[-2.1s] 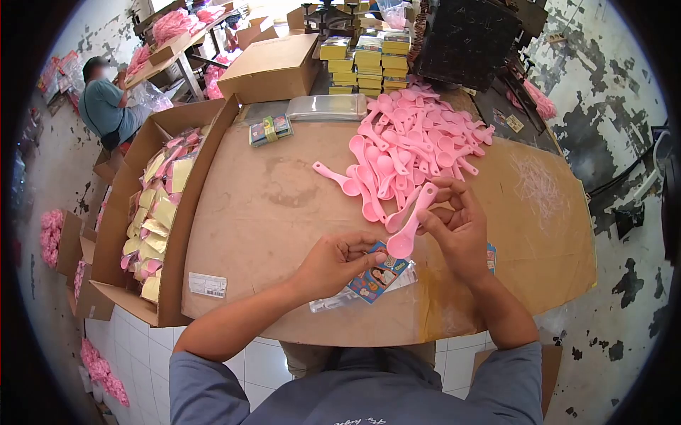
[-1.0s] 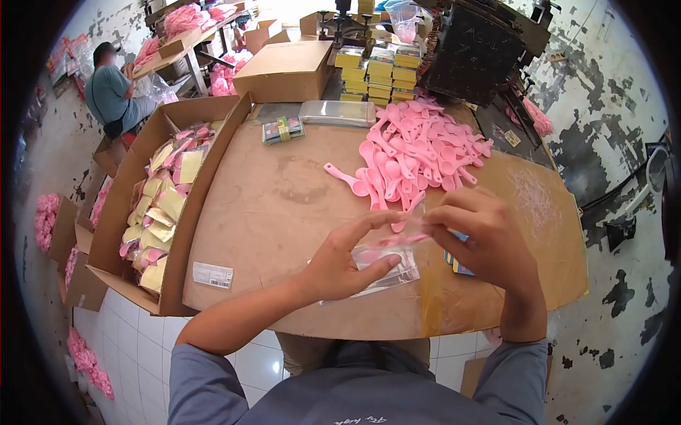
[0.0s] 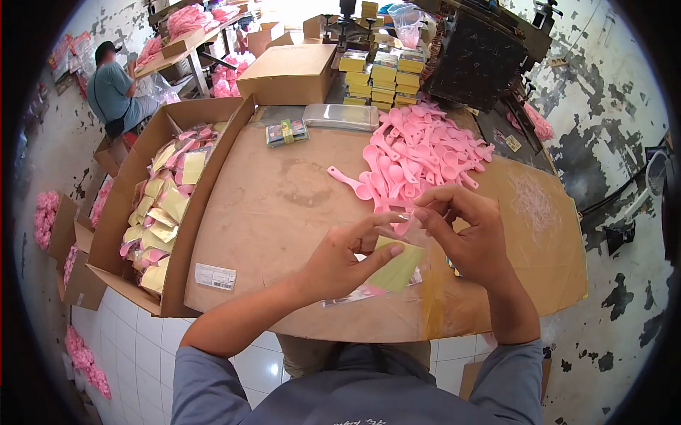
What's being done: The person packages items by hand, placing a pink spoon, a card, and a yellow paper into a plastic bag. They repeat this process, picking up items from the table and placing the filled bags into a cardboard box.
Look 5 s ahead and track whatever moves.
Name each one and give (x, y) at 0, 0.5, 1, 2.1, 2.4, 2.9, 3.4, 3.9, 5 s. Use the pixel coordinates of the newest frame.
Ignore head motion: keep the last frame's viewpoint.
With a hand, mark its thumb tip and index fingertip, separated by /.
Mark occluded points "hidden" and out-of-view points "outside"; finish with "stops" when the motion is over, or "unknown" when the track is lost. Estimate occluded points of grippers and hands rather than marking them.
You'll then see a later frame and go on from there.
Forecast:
blue card with yellow back: (394, 265) (385, 266) (379, 271) (395, 257) (399, 257) (400, 260) (400, 261) (395, 248) hidden
clear plastic bag: (397, 253) (387, 259) (383, 262) (396, 253) (399, 254) (400, 260) (400, 261) (395, 250) hidden
left hand: (395, 251)/(403, 219) (390, 251)/(395, 209) (386, 259)/(397, 217) (385, 237)/(392, 229) (386, 238)/(393, 229) (378, 245)/(392, 235) (384, 242)/(392, 234) (373, 230)/(380, 218) (383, 261)/(383, 242)
right hand: (422, 215)/(420, 202) (406, 228)/(406, 210) (426, 199)/(434, 191) (407, 249)/(402, 227) (414, 234)/(408, 227) (423, 242)/(414, 235) (417, 240)/(411, 233) (413, 251)/(404, 232) (477, 247)/(476, 241)

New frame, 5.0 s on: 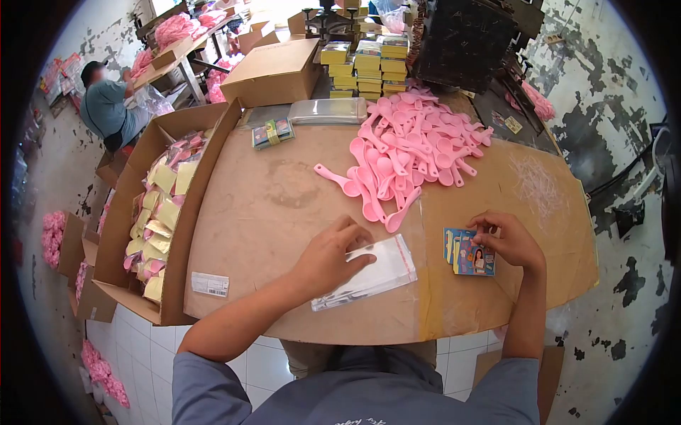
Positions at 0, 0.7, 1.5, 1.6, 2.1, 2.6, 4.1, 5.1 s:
pink plastic spoon: (402, 211) (402, 211) (402, 211) (402, 211) (402, 211) (402, 211) (423, 223) (390, 263)
blue card with yellow back: (475, 256) (401, 279) (402, 278) (401, 263) (417, 235) (399, 252) (361, 260) (358, 279)
clear plastic bag: (367, 273) (361, 272) (358, 250) (358, 256) (364, 258) (372, 262) (370, 256) (367, 273)
left hand: (373, 261)/(372, 241) (363, 247)/(362, 243) (354, 220)/(359, 201) (363, 233)/(370, 218) (373, 245)/(376, 237) (377, 254)/(383, 229) (372, 247)/(375, 224) (380, 262)/(388, 251)
right hand: (477, 241)/(474, 233) (399, 268)/(398, 261) (403, 267)/(400, 260) (406, 251)/(404, 244) (423, 224)/(422, 216) (406, 240)/(401, 224) (429, 229)/(421, 215) (390, 233)/(379, 217)

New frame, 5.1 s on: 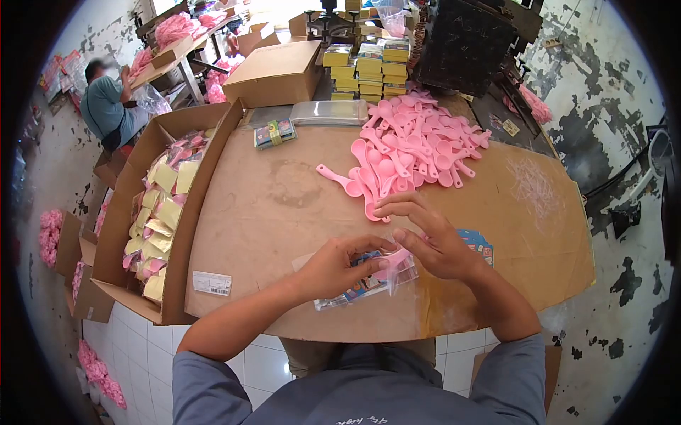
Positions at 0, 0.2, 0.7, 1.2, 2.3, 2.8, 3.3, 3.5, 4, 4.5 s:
pink plastic spoon: (394, 260) (396, 259) (359, 287) (391, 242) hidden hidden hidden hidden hidden hidden
blue card with yellow back: (362, 276) (365, 277) (358, 293) hidden (373, 273) (378, 270) (386, 259) (387, 257) (391, 264) (393, 263)
clear plastic bag: (370, 271) (370, 271) (365, 281) (383, 243) (375, 263) (379, 263) (386, 256) (387, 255) (391, 264) (393, 263)
left hand: (383, 260)/(391, 249) (383, 263)/(389, 256) (379, 260)/(386, 264) (385, 267)/(396, 232) (378, 249)/(383, 214) (377, 235)/(386, 230) (376, 236)/(384, 231) (374, 237)/(383, 225) (364, 236)/(379, 229) (373, 238)/(384, 228)
right hand: (394, 230)/(383, 216) (402, 221)/(388, 214) (400, 273)/(373, 242) (415, 232)/(408, 209) (504, 206)/(503, 211) (495, 197)/(496, 174) (404, 238)/(398, 228) (409, 234)/(402, 226) (416, 239)/(408, 233) (411, 237)/(405, 224)

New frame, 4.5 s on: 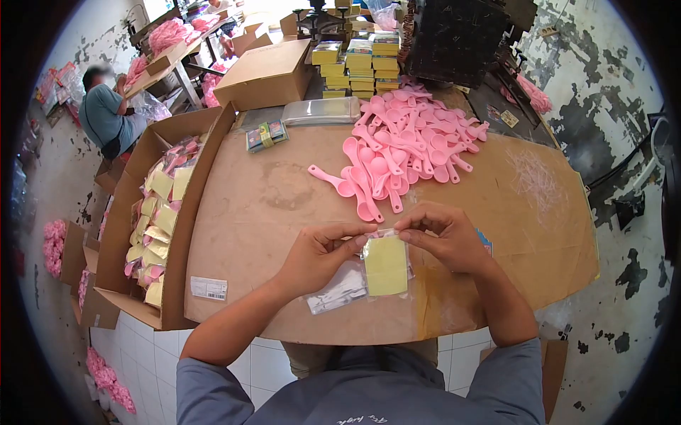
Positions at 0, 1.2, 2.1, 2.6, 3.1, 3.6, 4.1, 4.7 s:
pink plastic spoon: hidden (364, 197) (364, 197) (364, 197) (364, 197) (369, 195) (401, 228) (352, 281)
blue card with yellow back: hidden (473, 255) (404, 235) (379, 244) (347, 256) (342, 249) (350, 256) (357, 280)
clear plastic bag: hidden (361, 273) (353, 262) (357, 257) (357, 251) (348, 241) (358, 251) (361, 274)
left hand: (363, 240)/(375, 229) (362, 257)/(361, 236) (366, 249)/(368, 231) (369, 250)/(369, 218) (358, 249)/(360, 216) (352, 232)/(354, 204) (360, 246)/(365, 220) (365, 262)/(381, 248)
right hand: (403, 238)/(396, 225) (473, 256)/(471, 239) (405, 226)/(401, 212) (405, 243)/(399, 230) (377, 222)/(377, 217) (377, 198)/(379, 187) (410, 232)/(402, 219) (398, 225)/(350, 210)

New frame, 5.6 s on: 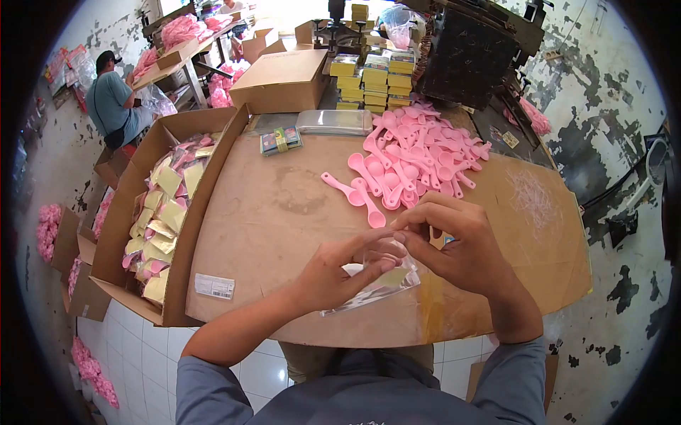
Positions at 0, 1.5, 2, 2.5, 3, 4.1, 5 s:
clear plastic bag: (383, 251) (379, 266) (387, 262) (391, 268) (389, 264) hidden hidden
blue card with yellow back: hidden (476, 264) hidden hidden hidden (475, 265) (446, 259)
left hand: (390, 271)/(397, 230) (377, 244)/(383, 238) (371, 244)/(378, 237) (367, 254)/(380, 243) (369, 243)/(376, 235) (370, 263)/(364, 245) (368, 252)/(366, 247)
right hand: (406, 239)/(403, 225) (463, 224)/(461, 210) (406, 243)/(401, 237) (415, 246)/(407, 242) (404, 255)/(396, 235) (471, 254)/(470, 242) (441, 258)/(433, 242)

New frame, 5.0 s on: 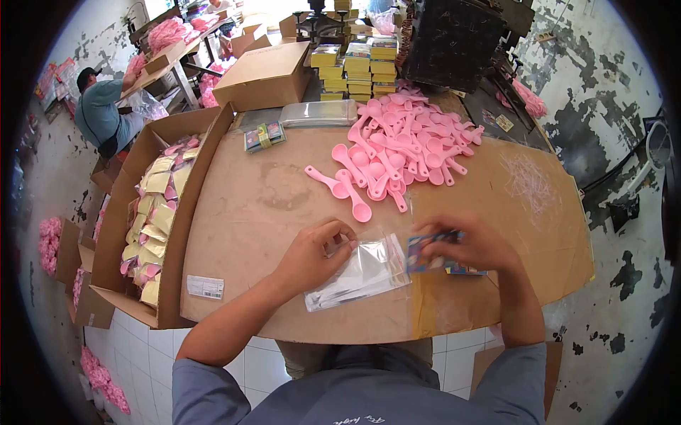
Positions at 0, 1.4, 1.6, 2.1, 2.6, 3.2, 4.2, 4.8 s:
pink plastic spoon: (354, 198) (354, 198) (354, 198) (354, 198) (354, 198) (354, 198) (355, 196) (390, 205)
blue card with yellow back: (432, 252) (397, 297) (392, 286) (402, 242) (403, 240) (384, 255) (333, 251) (351, 265)
clear plastic bag: (359, 270) (357, 267) (350, 263) (343, 256) (351, 255) (357, 261) (341, 241) (360, 257)
left hand: (352, 247)/(349, 241) (356, 242)/(357, 240) (349, 236)/(351, 237) (347, 238)/(354, 222) (353, 238)/(361, 231) (367, 257)/(370, 236) (344, 233)/(333, 193) (361, 257)/(361, 216)
right hand: (428, 250)/(419, 234) (406, 296)/(401, 289) (394, 283)/(387, 273) (403, 242)/(401, 231) (403, 235)/(398, 220) (393, 252)/(383, 233) (356, 200)/(357, 186) (390, 213)/(396, 160)

